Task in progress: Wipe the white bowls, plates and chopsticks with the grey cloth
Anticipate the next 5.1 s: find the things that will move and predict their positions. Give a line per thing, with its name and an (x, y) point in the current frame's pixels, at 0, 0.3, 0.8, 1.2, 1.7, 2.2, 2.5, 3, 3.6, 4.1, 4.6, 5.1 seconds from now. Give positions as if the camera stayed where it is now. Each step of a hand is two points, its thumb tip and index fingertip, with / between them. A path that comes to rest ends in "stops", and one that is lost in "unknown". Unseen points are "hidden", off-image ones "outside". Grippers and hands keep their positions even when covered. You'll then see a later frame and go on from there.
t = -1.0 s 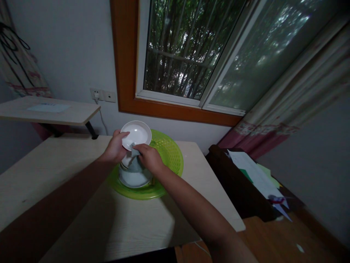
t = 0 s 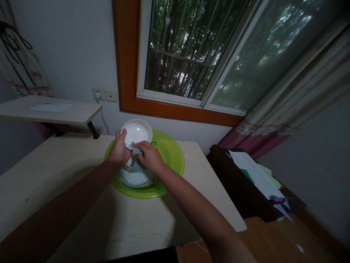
white bowl with colorful print: (137, 134) (135, 137) (135, 139) (139, 141) (136, 139) (136, 140) (135, 139) (134, 138) stops
grey cloth: (136, 155) (138, 155) (136, 151) (135, 151) (132, 154) (140, 143) (138, 147) (132, 154) (136, 145) (137, 143) (136, 142) (131, 144)
left hand: (128, 129)/(127, 128) (132, 131)/(131, 127) (130, 130)/(131, 129) (134, 133)/(135, 132) (131, 132)/(130, 130) (131, 132)/(130, 129) (129, 131)/(129, 129) (127, 130)/(127, 128) (125, 129)/(124, 127) (129, 131)/(128, 128) (127, 131)/(126, 128) (126, 130)/(126, 128)
right hand: (139, 154)/(132, 146) (142, 154)/(136, 147) (135, 158)/(137, 149) (134, 158)/(135, 145) (131, 163)/(131, 150) (142, 152)/(139, 143) (141, 154)/(137, 144) (134, 162)/(130, 147) (141, 149)/(138, 143) (135, 155)/(137, 149) (137, 157)/(133, 146) (134, 162)/(130, 147)

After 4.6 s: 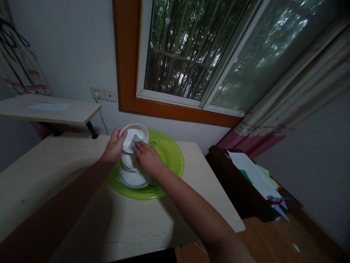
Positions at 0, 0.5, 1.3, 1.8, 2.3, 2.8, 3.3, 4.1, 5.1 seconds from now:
grey cloth: (135, 142) (130, 145) (132, 144) (132, 144) (130, 148) (129, 151) (133, 145) (131, 150) (151, 141)
right hand: (137, 158)/(133, 147) (133, 163)/(129, 147) (128, 164)/(130, 147) (129, 163)/(128, 148) (127, 165)/(127, 148) (129, 162)/(128, 148) (134, 160)/(132, 147) (135, 159)/(131, 147) (144, 143)/(145, 139)

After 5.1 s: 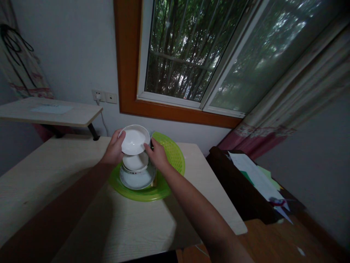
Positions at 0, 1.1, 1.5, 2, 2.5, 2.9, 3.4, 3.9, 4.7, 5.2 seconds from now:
white bowl with colorful print: (135, 140) (144, 143) (144, 143) (144, 143) (145, 143) (144, 143) (143, 144) (144, 144) (141, 145) (142, 143)
grey cloth: (151, 142) (152, 157) (154, 135) (152, 157) (155, 134) (152, 157) (151, 131) (153, 133) (145, 133) (149, 132)
left hand: (126, 132)/(126, 129) (133, 146)/(137, 133) (133, 146)/(137, 132) (133, 145)/(137, 134) (134, 145)/(137, 133) (133, 144)/(135, 137) (133, 147)/(136, 134) (134, 145)/(136, 134) (131, 148)/(137, 136) (130, 147)/(136, 134)
right hand: (145, 144)/(146, 141) (152, 143)/(150, 141) (155, 144)/(150, 140) (154, 144)/(150, 140) (155, 144)/(150, 139) (154, 144)/(150, 138) (155, 143)/(151, 135) (154, 143)/(151, 138) (153, 145)/(147, 134) (153, 143)/(150, 133)

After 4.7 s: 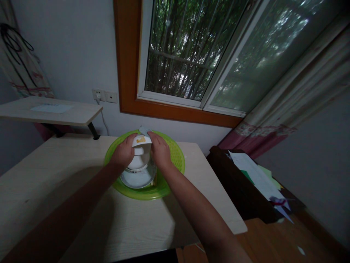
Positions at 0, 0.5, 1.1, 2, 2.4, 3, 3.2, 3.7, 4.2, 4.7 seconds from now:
grey cloth: (145, 132) (149, 131) (146, 133) (144, 135) (146, 137) (146, 138) (147, 141) (143, 135) (149, 160) (149, 160)
right hand: (153, 144)/(147, 133) (153, 142)/(150, 132) (150, 143)/(148, 132) (147, 144)/(146, 134) (149, 143)/(147, 134) (147, 143)/(148, 134) (148, 142)/(149, 134) (145, 145)/(143, 135) (155, 143)/(150, 136) (156, 144)/(150, 137)

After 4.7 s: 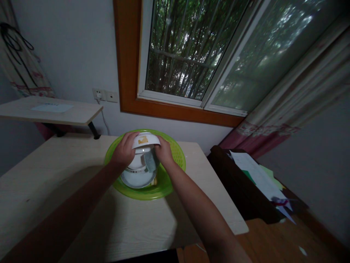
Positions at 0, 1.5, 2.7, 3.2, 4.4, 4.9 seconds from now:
grey cloth: (149, 160) (144, 133) (142, 135) (144, 143) (148, 158) (146, 162)
right hand: (156, 143)/(150, 137) (148, 145)/(144, 133) (146, 146)/(141, 138) (147, 145)/(143, 136) (154, 142)/(150, 136) (151, 143)/(149, 141)

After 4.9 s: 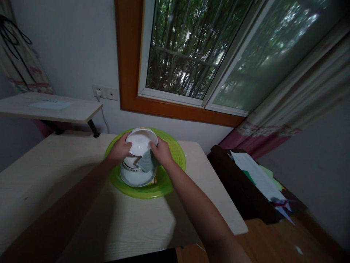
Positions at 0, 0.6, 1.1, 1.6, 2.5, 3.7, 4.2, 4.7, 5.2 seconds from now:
white bowl with colorful print: (141, 142) (139, 143) (137, 138) (135, 137) (136, 138) stops
grey cloth: (146, 161) (145, 157) (143, 149) (138, 151) (140, 160) (143, 157) (146, 157) (144, 156) (139, 159)
left hand: (134, 144)/(135, 133) (133, 139)/(134, 134) (132, 136)/(132, 133) (129, 134)/(129, 132) (131, 135)/(129, 131) (132, 136)/(130, 132) (133, 136)/(131, 133) (135, 138)/(133, 132) (133, 137)/(129, 131)
right hand: (151, 142)/(150, 140) (150, 138)/(152, 134) (142, 146)/(143, 144) (139, 152)/(136, 148) (137, 156)/(136, 149) (141, 149)/(144, 140) (149, 143)/(149, 140) (145, 147)/(144, 147) (141, 155)/(135, 152)

